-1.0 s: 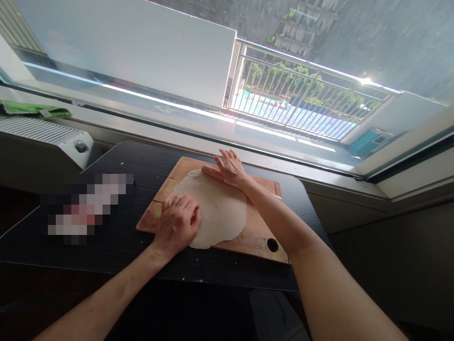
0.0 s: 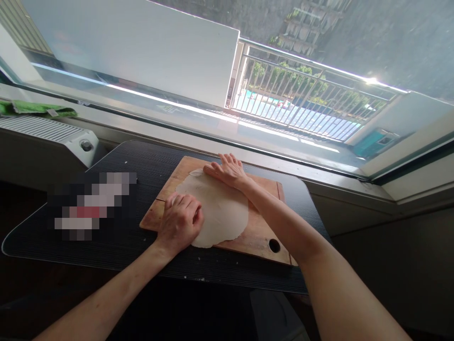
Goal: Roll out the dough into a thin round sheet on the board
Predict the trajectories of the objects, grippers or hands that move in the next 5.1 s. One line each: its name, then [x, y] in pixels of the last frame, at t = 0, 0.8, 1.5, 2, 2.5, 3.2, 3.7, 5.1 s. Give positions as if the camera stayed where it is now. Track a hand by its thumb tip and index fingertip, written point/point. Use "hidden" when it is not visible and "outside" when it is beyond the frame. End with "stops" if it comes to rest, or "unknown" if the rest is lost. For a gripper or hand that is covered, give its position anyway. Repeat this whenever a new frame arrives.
wooden rolling pin: [243, 185] [257, 183] [283, 197] [285, 196] [286, 197] [293, 205] stops
left hand: [199, 208]/[201, 210] [192, 202]/[196, 202] [187, 185]/[184, 188] [204, 178]/[199, 179] [213, 167]/[208, 171] [229, 167]/[228, 169] [201, 181]/[197, 176] [202, 187]/[192, 184]
right hand: [210, 166]/[211, 158] [244, 173]/[244, 171] [262, 186]/[268, 183] [268, 188]/[271, 186] [267, 189]/[268, 184] [252, 179]/[251, 165] [238, 170]/[237, 171] [249, 194]/[250, 190]

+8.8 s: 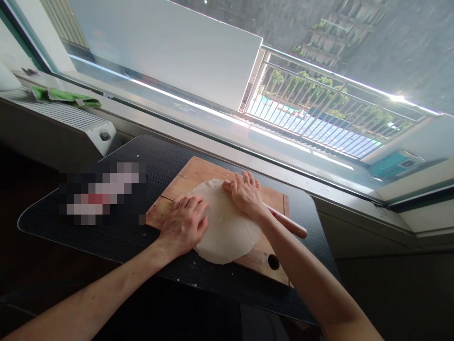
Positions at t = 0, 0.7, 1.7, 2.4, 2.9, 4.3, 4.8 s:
wooden rolling pin: [264, 209] [266, 198] [264, 180] [257, 183] stops
right hand: [234, 177]/[234, 173] [241, 167]/[242, 165] [255, 182]/[250, 184] [230, 158]/[232, 158] [231, 165]/[233, 165] stops

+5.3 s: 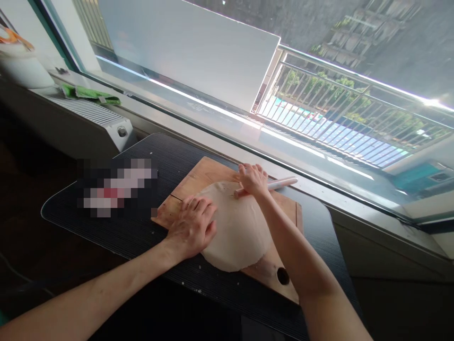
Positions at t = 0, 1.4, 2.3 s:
right hand: [241, 166]/[241, 169] [240, 160]/[242, 159] [246, 174]/[247, 170]

